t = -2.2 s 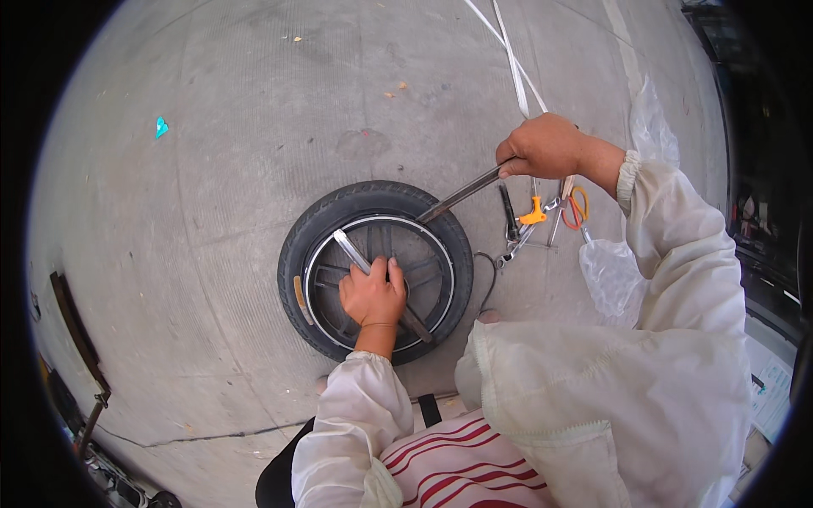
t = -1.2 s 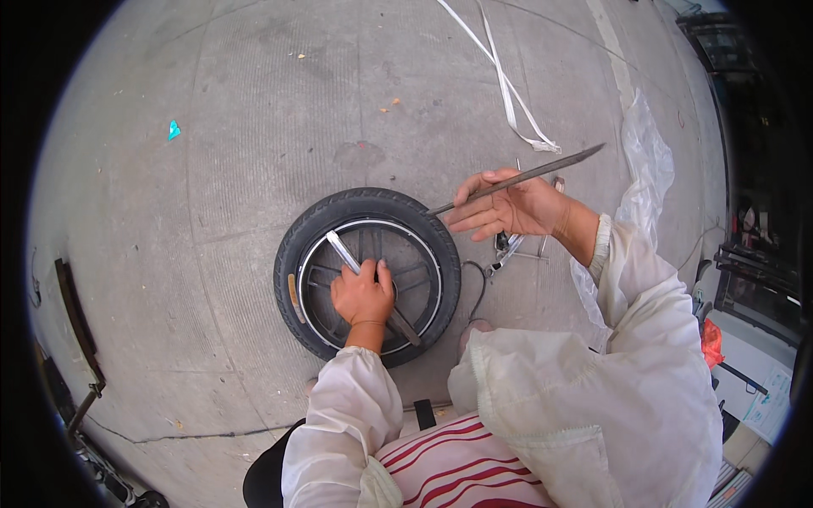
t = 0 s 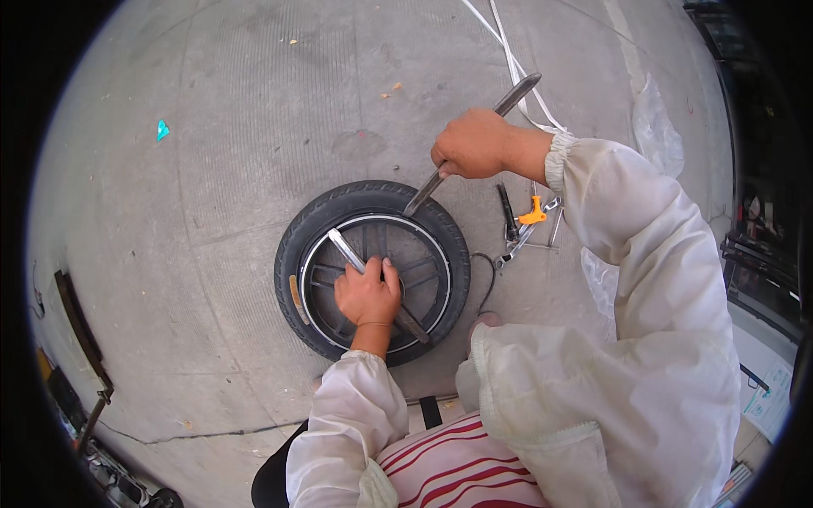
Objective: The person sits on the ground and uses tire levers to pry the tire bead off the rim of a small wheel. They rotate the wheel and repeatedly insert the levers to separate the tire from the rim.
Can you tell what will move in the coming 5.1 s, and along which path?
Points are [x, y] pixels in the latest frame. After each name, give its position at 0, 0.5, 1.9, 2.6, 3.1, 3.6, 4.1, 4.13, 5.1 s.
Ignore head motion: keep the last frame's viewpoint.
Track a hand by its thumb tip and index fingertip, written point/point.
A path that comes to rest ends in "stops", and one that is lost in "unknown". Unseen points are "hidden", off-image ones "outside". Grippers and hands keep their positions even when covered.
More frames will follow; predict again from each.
long flat steel tire lever: [467, 141] [445, 140] [462, 279] [438, 236] [515, 216] [495, 182] [483, 185] [485, 186] [504, 221]
left hand: [385, 262]/[378, 262] [386, 263]/[379, 262] [381, 250]/[373, 254] [369, 249]/[362, 252] [376, 253]/[369, 256] [378, 256]/[371, 256] stops
right hand: [447, 175]/[452, 165] [431, 175]/[433, 170] [455, 287]/[469, 298] [463, 260]/[478, 250] [532, 217]/[541, 214] [515, 175]/[532, 169] [504, 174]/[515, 171] [506, 176]/[517, 172] [517, 227]/[541, 227]

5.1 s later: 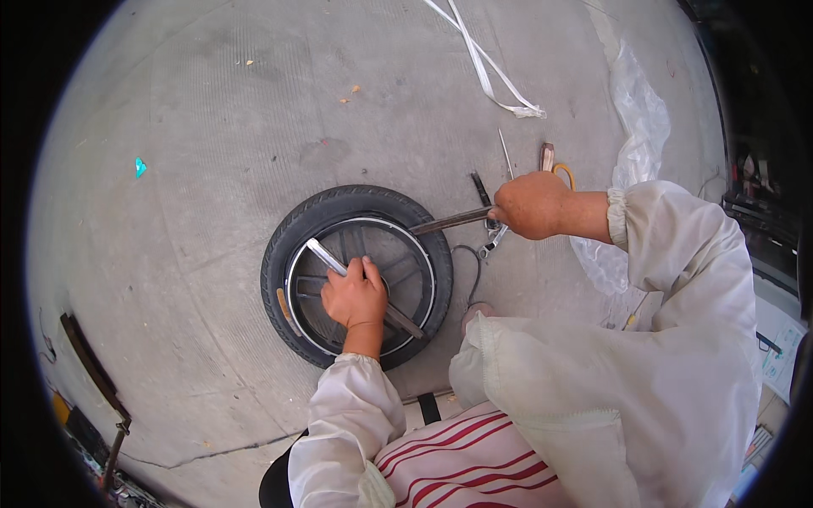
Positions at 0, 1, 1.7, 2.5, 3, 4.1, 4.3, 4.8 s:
small wheel with black tire: [357, 277] [357, 277] [361, 270] [350, 275] [352, 276] [342, 268] [326, 263] [261, 286]
long flat steel tire lever: [480, 215] [437, 291] [403, 263] [390, 260] [388, 269] [407, 259] [406, 249] [440, 257]
shiny chrome tire lever: [365, 288] [369, 269] [356, 280] [346, 304] [343, 306] [385, 282] [381, 279] [338, 308]
left hand: [366, 261]/[358, 265] [365, 250]/[356, 257] [379, 269]/[323, 262] [364, 286]/[313, 281] [368, 288]/[314, 284] [314, 241]/[303, 222] [305, 239]/[290, 217] [262, 251]/[227, 215]
right hand: [494, 220]/[520, 217] [430, 309]/[442, 307] [412, 294]/[416, 272] [397, 272]/[410, 276] [394, 283]/[409, 294] [411, 288]/[445, 283] [411, 284]/[461, 278] [473, 314]/[527, 290]

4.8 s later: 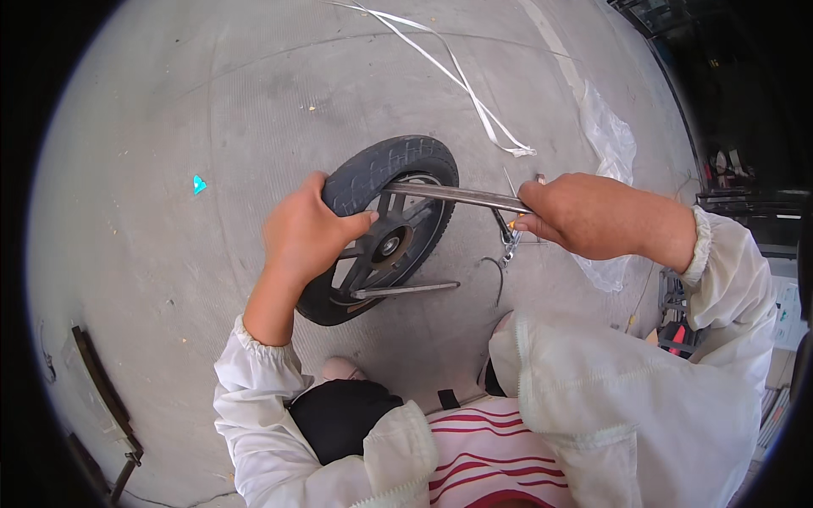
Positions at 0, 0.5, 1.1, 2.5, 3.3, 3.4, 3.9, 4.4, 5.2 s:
small wheel with black tire: [379, 231] [418, 224] [434, 220] [429, 228] [412, 237] [415, 238] [454, 166] [449, 166] [422, 175]
long flat steel tire lever: [498, 202] [488, 232] [534, 157] [493, 208] [520, 190] [523, 191] [542, 190] [546, 163] [515, 66]
shiny chrome tire lever: [406, 290] [492, 275] [509, 267] [501, 280] [512, 274] [513, 274] [536, 240] stops
left hand: [370, 218]/[334, 198] [385, 219]/[347, 169] [399, 219]/[365, 170] [402, 215]/[365, 170] [391, 206]/[342, 170] [391, 205]/[349, 169] [409, 159]/[396, 105] [422, 142]/[399, 111] [391, 131]/[374, 108]
right hand: [524, 228]/[549, 216] [500, 256]/[513, 244] [542, 164]/[563, 150] [461, 209]/[476, 191] [490, 199]/[492, 190] [494, 197]/[495, 189] [522, 183]/[519, 184] [517, 165]/[514, 158] [487, 114]/[482, 114]

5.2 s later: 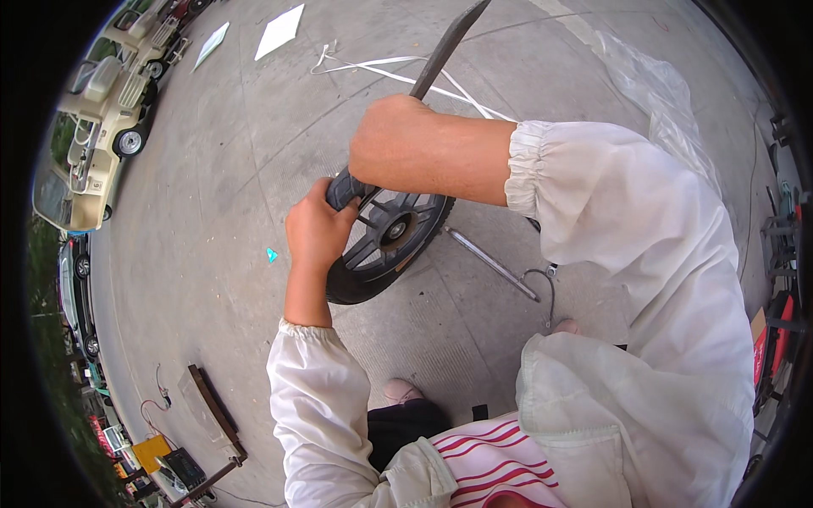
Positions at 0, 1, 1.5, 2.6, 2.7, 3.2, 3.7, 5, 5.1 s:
small wheel with black tire: [387, 231] [372, 218] [368, 215] [362, 221] [365, 220] [356, 227] [355, 240] [371, 261] [371, 261]
long flat steel tire lever: [412, 102] [444, 186] [417, 208] [404, 203] [404, 191] [464, 133] [468, 191] [423, 135] [421, 140]
left hand: [355, 202]/[338, 188] [334, 201]/[313, 188] [329, 198]/[303, 187] [326, 226]/[298, 193] [327, 227]/[298, 193] [293, 220]/[282, 212] [301, 215]/[278, 207] [337, 235]/[318, 222] [338, 234]/[319, 222]
right hand: [403, 165]/[403, 165] [415, 198]/[425, 188] [396, 211]/[407, 202] [396, 213]/[416, 213] [400, 202]/[421, 198] [457, 153]/[480, 138] [467, 199]/[467, 192] [414, 174]/[418, 172] [412, 176]/[414, 174]

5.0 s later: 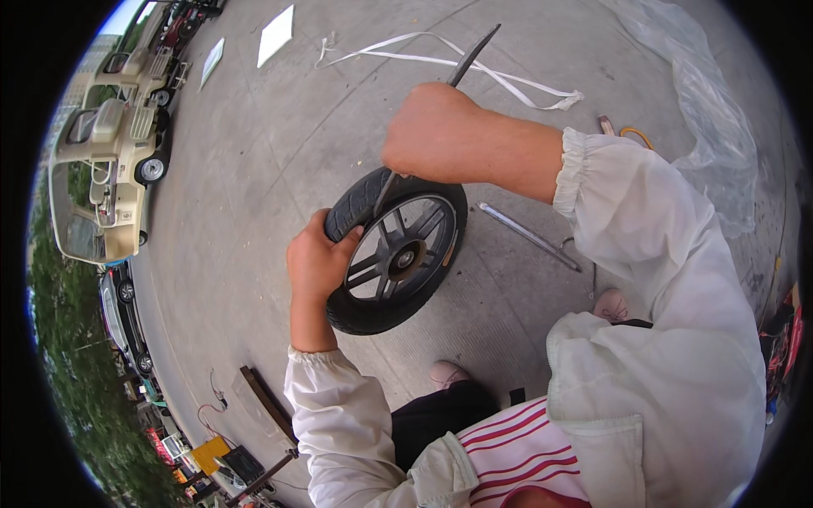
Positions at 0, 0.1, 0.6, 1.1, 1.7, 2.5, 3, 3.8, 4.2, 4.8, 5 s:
small wheel with black tire: [396, 251] [397, 252] [392, 246] [392, 243] [386, 252] [409, 289] [400, 289] [395, 238] [391, 244] [396, 241] [398, 249]
long flat steel tire lever: [426, 117] [424, 122] [467, 188] [432, 238] [472, 212] [542, 258] [538, 260] [515, 259] [474, 192] [465, 154] [421, 131]
left hand: [358, 230]/[338, 220] [359, 229]/[339, 219] [360, 226]/[334, 214] [339, 207]/[329, 208] [324, 227]/[324, 223] [408, 316]/[375, 279] [399, 296]/[372, 266] [366, 271]/[321, 249] [359, 264]/[320, 250] [364, 260]/[332, 248] [369, 260]/[337, 246]
right hand: [424, 159]/[428, 156] [421, 161]/[424, 159] [449, 209]/[450, 198] [427, 246]/[434, 241] [468, 224]/[474, 212] [537, 271]/[525, 273] [537, 271]/[522, 276] [519, 266]/[494, 271] [473, 202]/[455, 197] [456, 179]/[436, 176] [436, 177]/[432, 177]

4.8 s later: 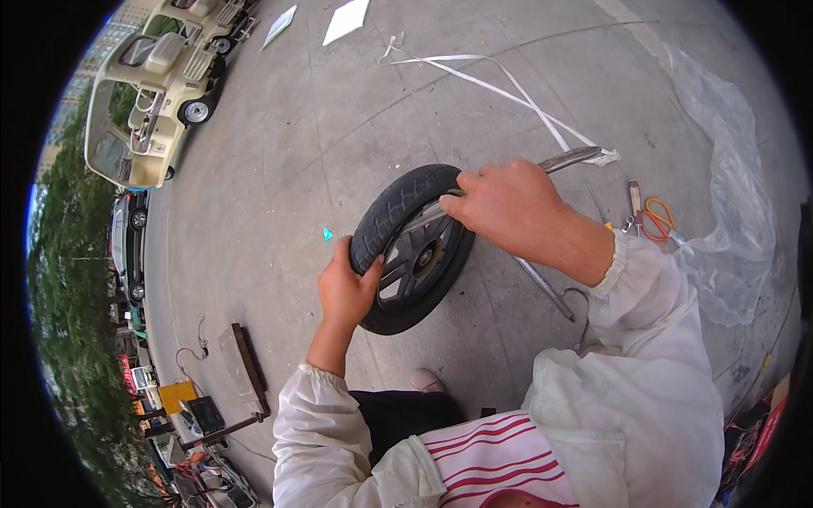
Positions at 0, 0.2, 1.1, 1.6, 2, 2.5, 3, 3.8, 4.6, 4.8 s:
small wheel with black tire: [413, 250] [412, 258] [404, 267] [405, 246] [406, 245] [408, 247] [407, 253] [394, 273] [399, 279] [401, 280]
long flat steel tire lever: [493, 190] [460, 162] [424, 178] [465, 226] [465, 240] [447, 254] [439, 249] [487, 218] [464, 206] [453, 196]
left hand: [380, 259]/[354, 241] [384, 260]/[359, 240] [383, 260]/[358, 239] [376, 254]/[344, 234] [374, 250]/[341, 225] [375, 254]/[345, 224] [362, 255]/[352, 244] [359, 272]/[333, 252] [371, 272]/[351, 253] [374, 273]/[353, 252]
right hand: [480, 211]/[463, 204] [462, 205]/[459, 204] [436, 227]/[432, 221] [449, 243]/[439, 225] [453, 249]/[452, 236] [449, 264]/[455, 253] [441, 255]/[447, 248] [491, 223]/[486, 217] [459, 220]/[447, 216] [447, 215]/[445, 214]

